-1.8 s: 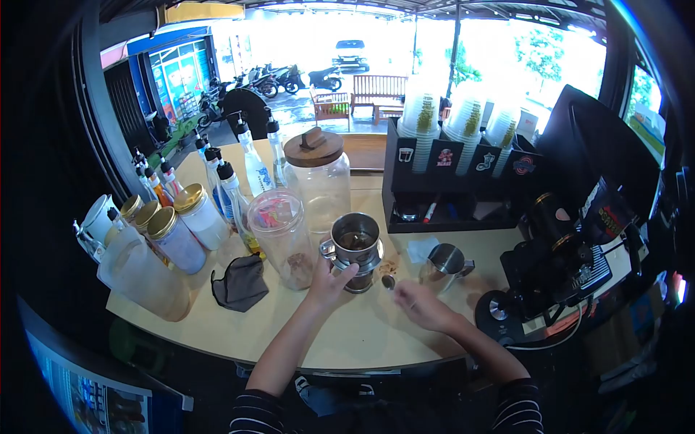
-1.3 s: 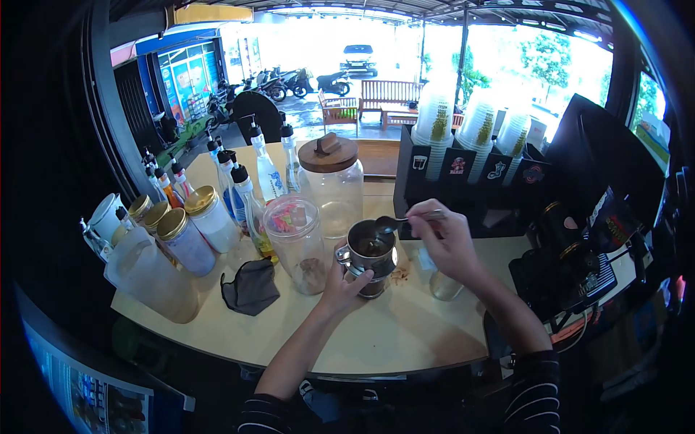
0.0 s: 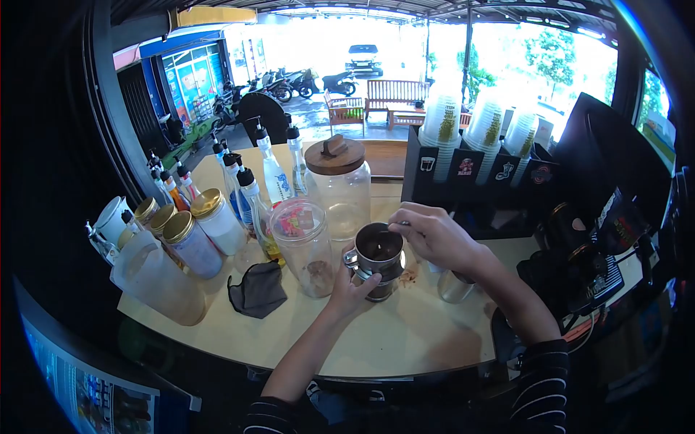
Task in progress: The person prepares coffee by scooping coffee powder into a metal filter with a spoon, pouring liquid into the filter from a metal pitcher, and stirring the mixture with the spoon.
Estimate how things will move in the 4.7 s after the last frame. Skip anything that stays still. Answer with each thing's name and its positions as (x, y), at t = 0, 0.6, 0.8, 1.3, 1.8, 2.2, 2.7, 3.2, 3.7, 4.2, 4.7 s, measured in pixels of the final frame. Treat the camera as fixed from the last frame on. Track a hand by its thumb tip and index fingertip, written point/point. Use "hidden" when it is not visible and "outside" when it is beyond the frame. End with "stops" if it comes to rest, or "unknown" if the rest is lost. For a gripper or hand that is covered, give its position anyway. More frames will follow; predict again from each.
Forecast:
metal spoon: (392, 230) (387, 234) (388, 232) (387, 234) (389, 232) (393, 228) (384, 233) (393, 231) (390, 239) (381, 246) (389, 240)
right hand: (396, 228)/(392, 224) (391, 233)/(387, 229) (392, 230)/(390, 227) (389, 229)/(386, 231) (386, 237)/(383, 232) (396, 227)/(391, 227) (386, 238)/(381, 234) (393, 228)/(390, 225) (395, 239)/(390, 235) (386, 249)/(384, 245) (388, 240)/(391, 236)

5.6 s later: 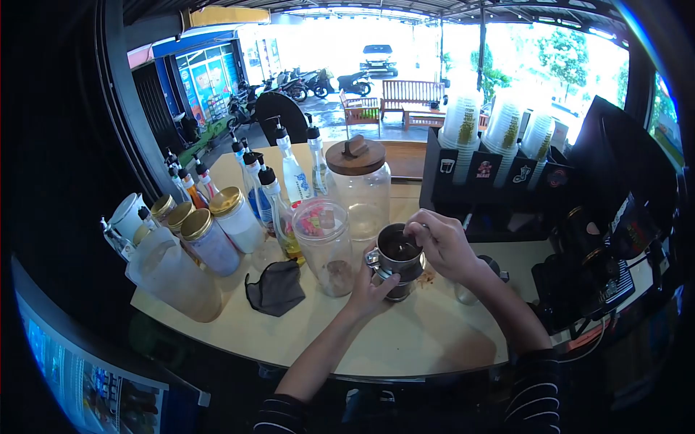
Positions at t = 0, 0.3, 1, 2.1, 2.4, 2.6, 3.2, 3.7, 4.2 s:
left hand: (398, 276)/(382, 241) (400, 277)/(382, 240) (399, 280)/(366, 246) (421, 263)/(369, 245) (411, 271)/(366, 234) (417, 271)/(370, 234) (414, 272)/(380, 231) stops

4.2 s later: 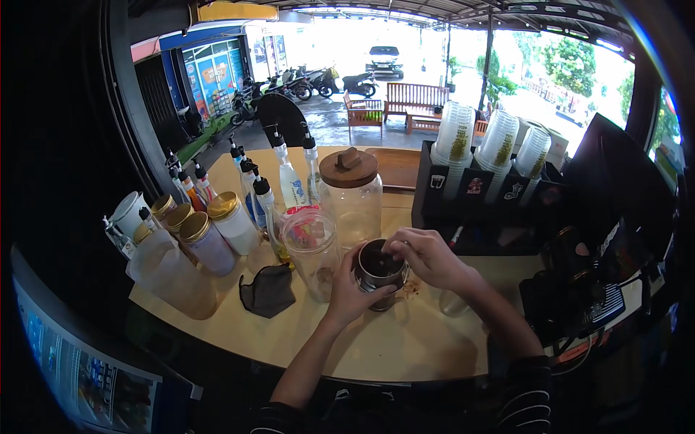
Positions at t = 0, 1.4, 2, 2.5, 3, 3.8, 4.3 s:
metal spoon: (390, 253) (391, 260) (396, 265) (404, 270) (405, 262) (406, 249) (404, 250)
left hand: (395, 289)/(366, 242) (397, 286)/(371, 248) (399, 283)/(378, 239) (404, 289)/(386, 237) (401, 286)/(381, 234) unknown
right hand: (396, 242)/(393, 248) (395, 260)/(396, 259) (402, 265)/(401, 258) (415, 265)/(409, 258) (425, 256)/(416, 246) (426, 227)/(412, 223) (421, 231)/(410, 228)

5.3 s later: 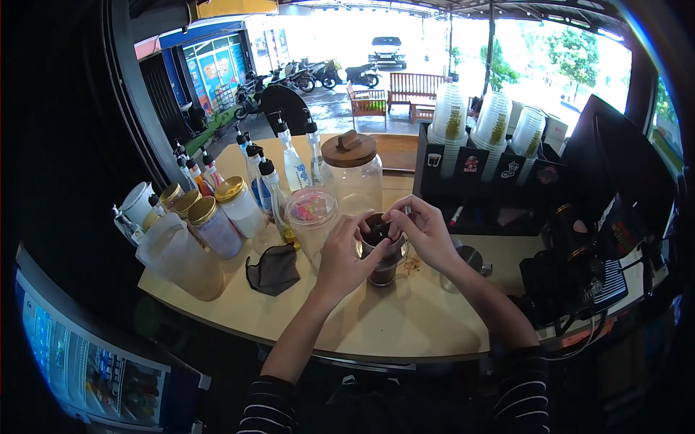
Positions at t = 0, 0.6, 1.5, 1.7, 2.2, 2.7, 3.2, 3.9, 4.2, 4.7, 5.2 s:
metal spoon: (384, 222) (371, 222) (349, 221) (349, 219) (355, 218) (355, 218) (347, 215) (341, 215) (344, 216) (357, 221) (358, 218)
steel pitcher: (462, 269) (461, 269) (425, 204) (410, 197) (395, 192) (395, 192) (402, 192) (398, 186) (409, 184) (412, 188) (436, 210)
left hand: (386, 241)/(367, 206) (372, 220)/(370, 219) (340, 217)/(345, 214) (340, 216)/(345, 214) (346, 215)/(351, 213) (347, 216)/(352, 214) (342, 215)/(345, 211) (335, 215)/(338, 211) (339, 216)/(341, 211) (350, 218)/(352, 215) (351, 217)/(352, 213)
right hand: (393, 213)/(390, 215) (488, 264)/(489, 257) (436, 188)/(450, 188) (416, 180)/(431, 177) (395, 175)/(411, 168) (394, 177)/(411, 168) (403, 176)/(420, 168) (399, 171)/(416, 161) (412, 169)/(430, 160) (415, 173)/(432, 165) (452, 189)/(463, 191)

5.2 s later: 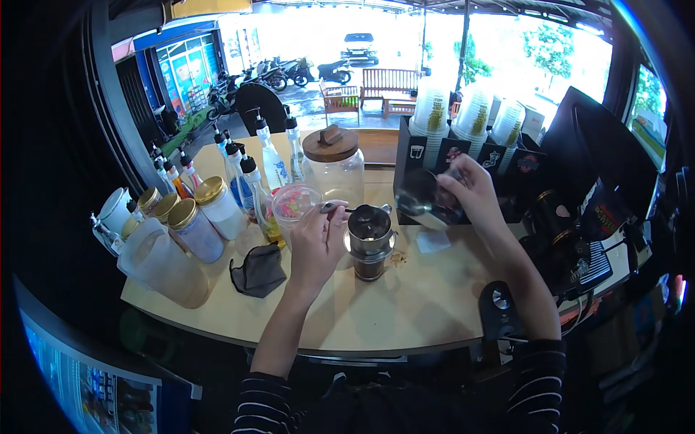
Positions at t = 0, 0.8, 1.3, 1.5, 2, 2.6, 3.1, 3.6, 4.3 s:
metal spoon: (349, 212) (363, 218) (383, 225) (387, 232) (384, 230) (397, 216) (388, 207) (394, 212) (409, 277)
metal coffee filter: (369, 231) (369, 231) (368, 230) (368, 230) (368, 224) (373, 225) (371, 222) (372, 222) (366, 205)
steel pitcher: (427, 200) (440, 267) stops
left hand: (341, 211)/(342, 206) (360, 221)/(357, 214) (379, 247)/(356, 217) (389, 249)/(358, 217) (387, 243)/(361, 203) (377, 248)/(369, 200) (375, 245)/(363, 198) (381, 246)/(365, 199) (382, 225)/(350, 187)
right hand: (440, 179)/(451, 180) (462, 250)/(462, 247) (388, 240)/(387, 225) (393, 237)/(392, 227) (394, 242)/(387, 231) (401, 213)/(396, 213) (387, 207)/(384, 209) (399, 210)/(392, 214) (415, 284)/(407, 276)

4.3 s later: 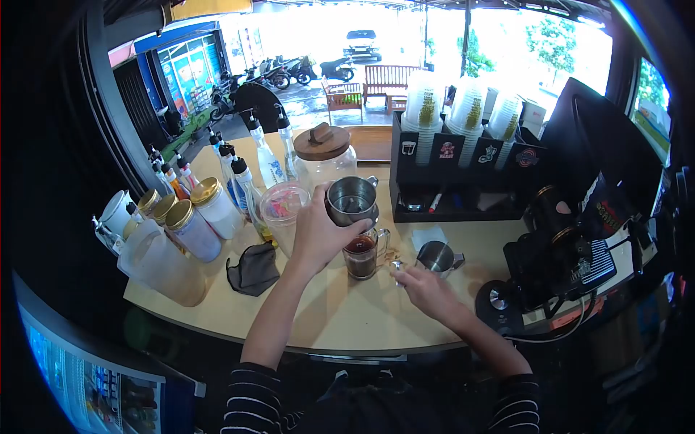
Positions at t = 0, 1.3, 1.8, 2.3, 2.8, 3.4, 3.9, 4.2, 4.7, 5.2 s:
metal coffee filter: (352, 203) (352, 218) (362, 219) (364, 219) (363, 220) (358, 220) (355, 213) (353, 203) (352, 202) (360, 219)
steel pitcher: (434, 264) (430, 265) (421, 224) (397, 203) (396, 188) (386, 175) (398, 174) (429, 214) (441, 267) (436, 270)
left hand: (368, 223)/(335, 185) (368, 236)/(341, 198) (365, 242)/(354, 198) (367, 242)/(358, 197) (374, 243)/(354, 198) (376, 241)/(349, 202) (370, 232)/(340, 193) (367, 224)/(339, 185) (365, 222)/(334, 183) (374, 236)/(343, 200)
right hand: (406, 284)/(398, 275) (453, 258)/(452, 266) (440, 207)/(450, 211) (401, 192)/(418, 185) (396, 180)/(412, 169) (383, 164)/(398, 154) (404, 148)/(424, 151) (448, 188)/(460, 196) (463, 254)/(468, 261) (460, 261)/(460, 271)

